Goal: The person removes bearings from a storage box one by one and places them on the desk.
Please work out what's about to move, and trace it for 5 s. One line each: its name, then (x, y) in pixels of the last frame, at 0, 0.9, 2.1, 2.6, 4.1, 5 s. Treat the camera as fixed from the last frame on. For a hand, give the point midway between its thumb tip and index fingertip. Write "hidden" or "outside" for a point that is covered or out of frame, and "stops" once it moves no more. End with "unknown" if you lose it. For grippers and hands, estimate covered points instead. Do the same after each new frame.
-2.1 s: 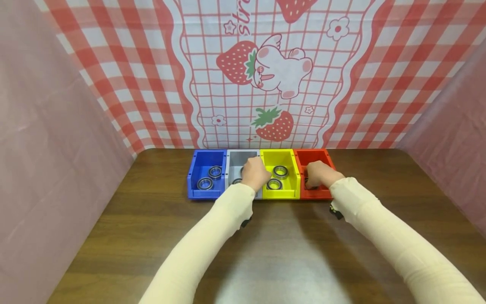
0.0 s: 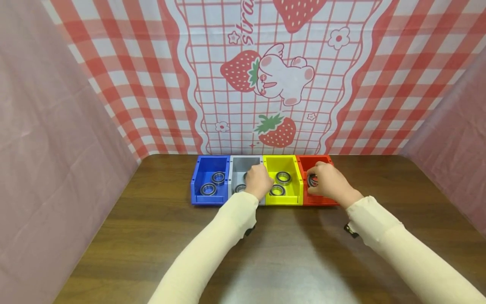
black and silver ball bearing: (314, 180) (320, 198) (319, 221) (313, 225) stops
right hand: (312, 182) (316, 196) (318, 219) (312, 223) (313, 224) (321, 209)

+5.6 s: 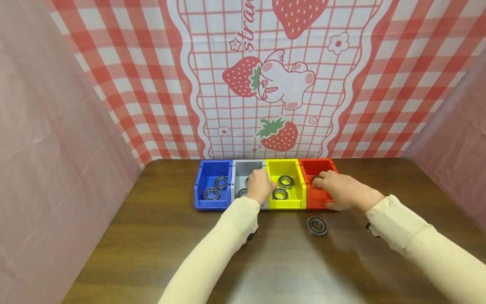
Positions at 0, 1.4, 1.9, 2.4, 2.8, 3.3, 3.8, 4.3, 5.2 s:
black and silver ball bearing: (318, 182) (320, 183) (317, 182) (315, 181) (315, 182) (315, 184) (315, 185) (318, 184) (328, 196)
right hand: (323, 197) (321, 182) unknown

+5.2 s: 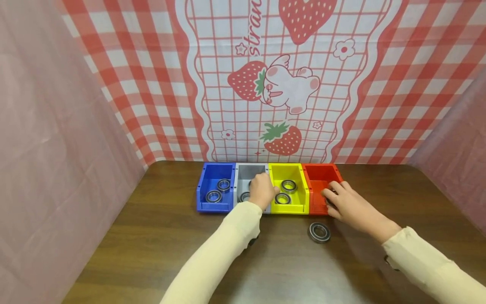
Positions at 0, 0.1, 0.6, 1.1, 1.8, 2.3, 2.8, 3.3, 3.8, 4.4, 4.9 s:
black and silver ball bearing: (332, 201) (334, 203) (342, 226) (343, 232) (343, 233) (343, 234) (343, 234) (343, 234) (343, 234) hidden hidden
left hand: (279, 187) (279, 187) (279, 187) (278, 187) (277, 187) (267, 180) (242, 181) (241, 187) stops
right hand: (328, 201) (329, 204) (336, 224) (337, 233) (336, 234) (328, 228) (301, 201) (288, 194) stops

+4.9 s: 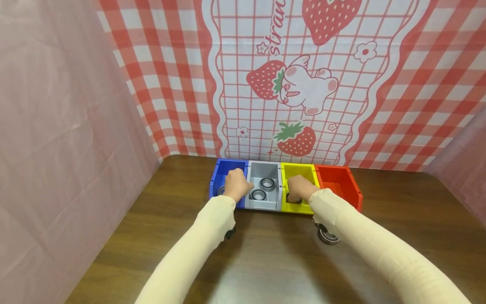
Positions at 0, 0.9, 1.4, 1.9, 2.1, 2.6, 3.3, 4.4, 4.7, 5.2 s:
black and silver ball bearing: (293, 198) (293, 198) (296, 189) (294, 191) (296, 194) (309, 206) (340, 226) (337, 258) stops
right hand: (297, 196) (297, 197) (295, 190) (293, 188) (295, 193) (306, 205) (336, 224) (332, 255) stops

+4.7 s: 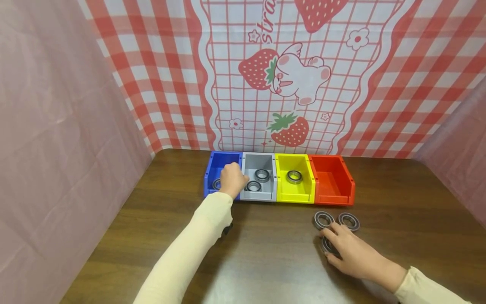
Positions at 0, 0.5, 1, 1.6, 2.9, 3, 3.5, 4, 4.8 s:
right hand: (326, 244) (326, 245) (312, 209) (296, 188) (294, 185) (293, 183) (291, 179) (288, 176) (289, 174)

